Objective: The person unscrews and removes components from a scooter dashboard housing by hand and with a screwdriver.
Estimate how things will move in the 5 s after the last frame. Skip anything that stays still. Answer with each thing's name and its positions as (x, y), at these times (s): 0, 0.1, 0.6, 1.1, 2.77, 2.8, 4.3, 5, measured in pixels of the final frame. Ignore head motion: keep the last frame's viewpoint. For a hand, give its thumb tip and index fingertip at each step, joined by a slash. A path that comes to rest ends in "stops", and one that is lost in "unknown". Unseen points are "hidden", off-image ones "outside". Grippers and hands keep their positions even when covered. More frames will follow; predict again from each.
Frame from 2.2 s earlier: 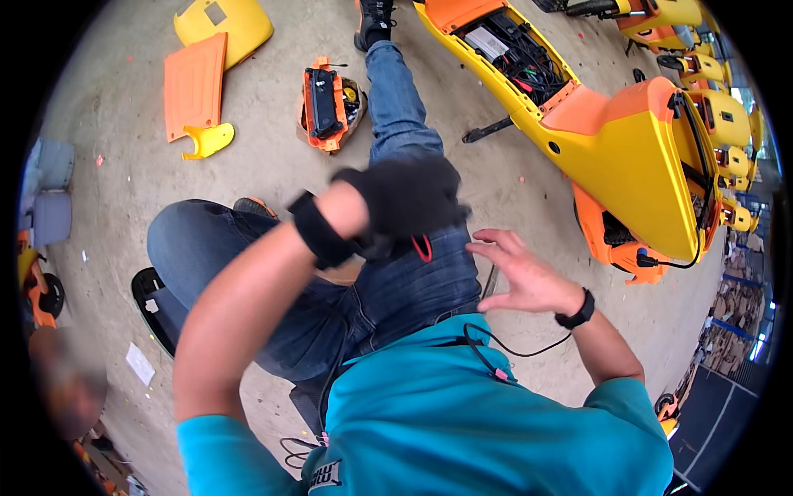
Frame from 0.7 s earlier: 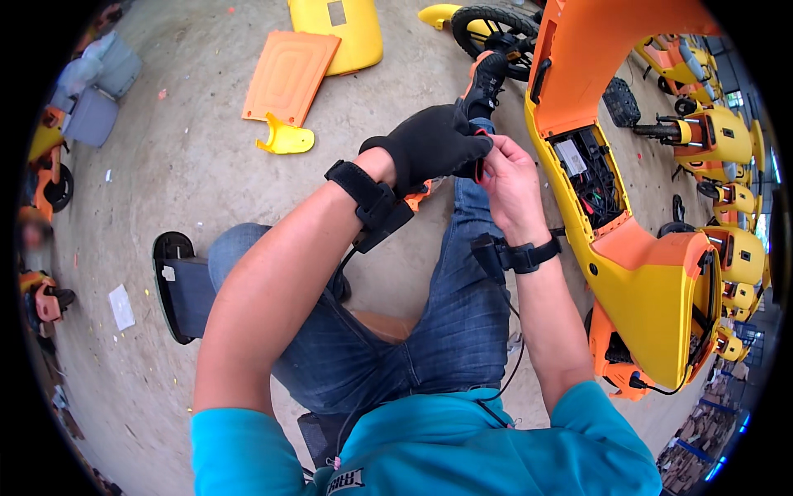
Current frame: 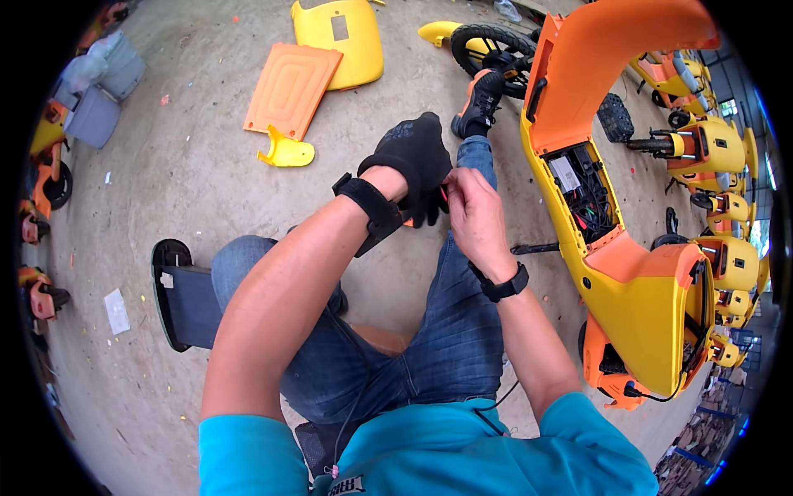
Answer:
left hand: (439, 148)/(428, 146) (443, 145)/(433, 144) (446, 188)/(444, 172) (461, 192)/(453, 184) (489, 190)/(469, 191) (488, 192)/(468, 193) (431, 194)/(427, 185) (429, 215)/(432, 211)
right hand: (454, 183)/(449, 173) (452, 189)/(447, 180) (467, 174)/(472, 181) (476, 164)/(474, 157) (476, 124)/(457, 109) (472, 125)/(453, 110) (402, 201)/(399, 185) (391, 204)/(389, 186)

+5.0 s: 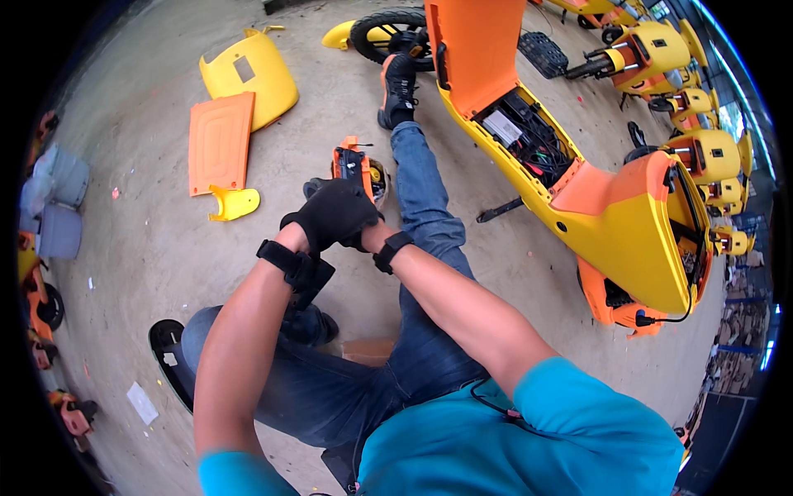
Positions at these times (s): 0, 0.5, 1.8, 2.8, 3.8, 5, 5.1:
orange and black dashboard housing: (352, 170) (352, 170) (352, 170) (352, 170) (348, 188) (266, 139) (258, 144)
left hand: (367, 221)/(369, 216) (352, 204)/(348, 185) (371, 223)/(370, 211) (365, 184)/(365, 177) (308, 124)/(311, 127) (256, 97)/(267, 87) (239, 98)/(252, 87)
right hand: (334, 222)/(327, 205) (328, 227)/(322, 211) (331, 223)/(326, 210) (388, 136)/(362, 136) (348, 187)/(365, 187) (282, 136)/(277, 134) (290, 118)/(276, 122)

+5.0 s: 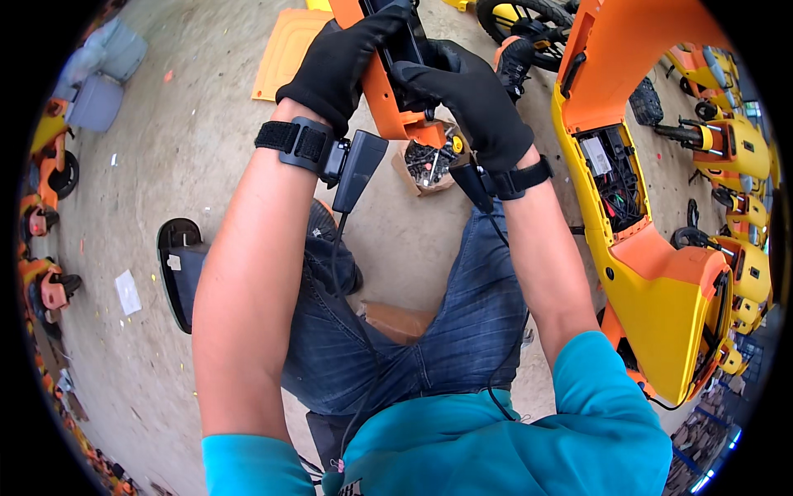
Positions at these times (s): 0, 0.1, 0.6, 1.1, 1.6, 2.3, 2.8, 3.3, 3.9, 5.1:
orange and black dashboard housing: (394, 64) (376, 67) (379, 44) (331, 29) (347, 2) outside outside (538, 12) (531, 153) (606, 116)
screwdriver: hidden hidden hidden hidden hidden hidden hidden (504, 146) (518, 198) (539, 196)
left hand: (396, 13)/(407, 9) (376, 6)/(391, 1) outside outside (359, 14)/outside (354, 12)/outside (377, 13)/(395, 4) (452, 92)/(450, 69) (504, 174)/(499, 132) (449, 78)/(462, 75)
right hand: (413, 69)/(401, 65) (432, 54)/(405, 51) (438, 151)/(437, 144) (451, 167)/(460, 166) (432, 156)/(426, 150) (418, 164)/(418, 151) (439, 139)/(425, 146) (530, 150)/(504, 139) (503, 195)/(494, 180) (544, 225)/(543, 189)

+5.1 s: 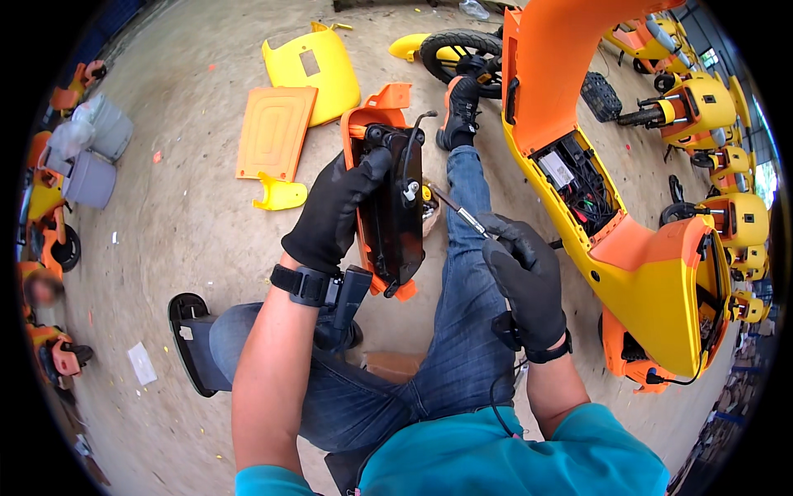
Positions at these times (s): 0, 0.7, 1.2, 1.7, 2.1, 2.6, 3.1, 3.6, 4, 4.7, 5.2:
orange and black dashboard housing: (387, 196) (385, 191) (382, 189) (382, 189) (385, 188) (390, 178) (401, 181) (399, 180) (399, 179) (402, 178) (409, 181)
screwdriver: (481, 229) (492, 217) (475, 223) (458, 223) (462, 222) (486, 218) (487, 223) (485, 218) (485, 223) (488, 221) (485, 231)
left hand: (378, 153)/(396, 143) (369, 144)/(392, 133) (350, 144)/(379, 128) (340, 137)/(380, 123) (355, 136)/(387, 126) (411, 175)/(382, 123) (418, 193)/(394, 127) (412, 189)/(396, 133) (413, 195)/(398, 135) (420, 197)/(398, 132) (430, 206)/(402, 137)
right hand: (490, 253)/(485, 222) (509, 230)/(491, 210) (485, 234)/(470, 216) (463, 235)/(437, 239) (466, 240)/(446, 232) (485, 237)/(481, 213) (491, 240)/(490, 214) (490, 237)/(491, 210) (487, 239)/(488, 215) (496, 242)/(494, 216) (495, 253)/(486, 239)

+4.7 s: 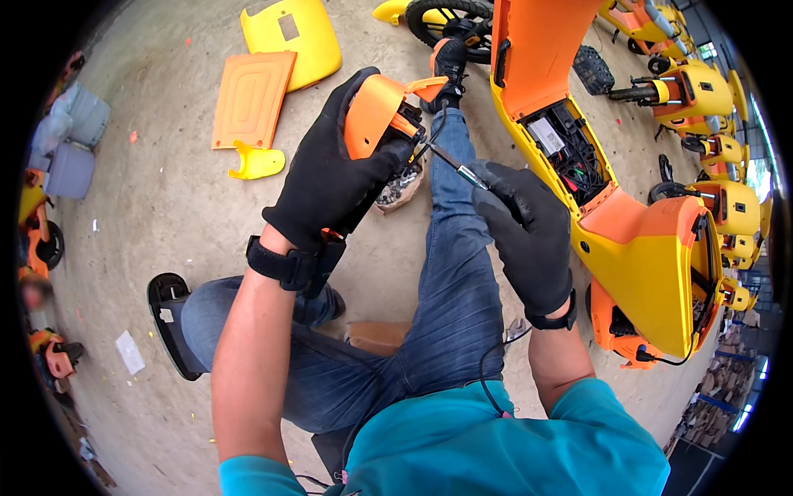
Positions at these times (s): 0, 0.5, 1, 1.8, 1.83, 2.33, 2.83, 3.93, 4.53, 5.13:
orange and black dashboard housing: (382, 134) (389, 137) (394, 140) (401, 145) (401, 146) (404, 149) (407, 148) stops
screwdriver: (477, 181) (474, 192) (478, 187) (476, 188) (474, 189) (473, 191) (467, 197) (473, 195) (467, 199) (467, 202)
left hand: (401, 154)/(378, 85) (413, 164)/(382, 90) (416, 166)/(382, 99) (424, 172)/(389, 99) (422, 173)/(390, 99) (421, 174)/(394, 103) (420, 174)/(398, 102) (417, 177)/(398, 107) (413, 178)/(396, 111) (418, 182)/(402, 108)
right hand: (486, 205)/(484, 176) (485, 216)/(474, 201) (485, 203)/(482, 182) (479, 202)/(475, 180) (476, 206)/(470, 187) (475, 203)/(474, 181) (466, 214)/(456, 206) (470, 210)/(472, 187) (465, 212)/(468, 191) (465, 218)/(460, 207)

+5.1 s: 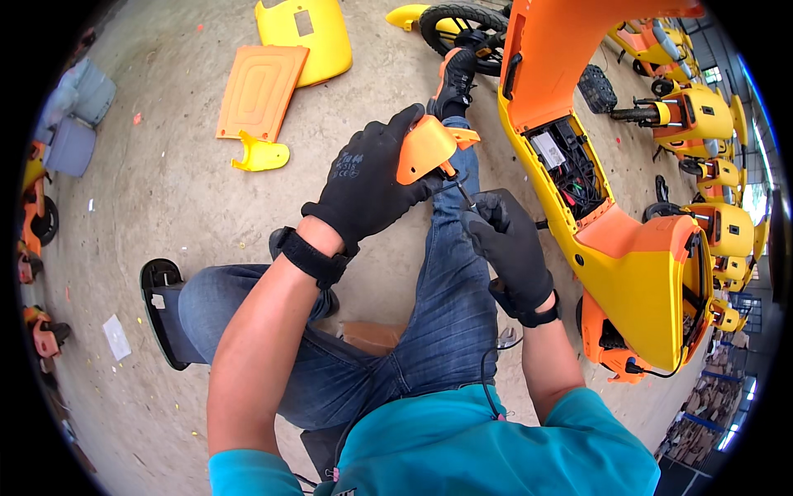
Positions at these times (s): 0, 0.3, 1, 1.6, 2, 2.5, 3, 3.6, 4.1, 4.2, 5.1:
orange and black dashboard housing: (424, 153) (421, 154) (423, 154) (424, 157) (423, 158) (424, 161) (427, 164) (426, 162) (429, 164) (430, 165) (383, 136)
screwdriver: (473, 206) (477, 202) (476, 203) (471, 209) (470, 208) (470, 208) (468, 216) (472, 212) (467, 220) (467, 221) (452, 253)
left hand: (429, 183)/(419, 110) (425, 183)/(413, 112) (425, 183)/(414, 110) (425, 183)/(419, 113) (425, 185)/(417, 115) (429, 185)/(415, 121) (431, 192)/(424, 120) (427, 187)/(416, 124) (430, 192)/(425, 122) (431, 193)/(426, 122) (365, 90)/(363, 72)
right hand: (471, 221)/(466, 211) (476, 216)/(477, 195) (474, 218)/(475, 201) (468, 220)/(466, 213) (469, 222)/(463, 219) (469, 222)/(471, 208) (469, 226)/(456, 228) (469, 222)/(460, 216) (473, 222)/(452, 234) (473, 222)/(451, 237) (453, 216)/(424, 223)

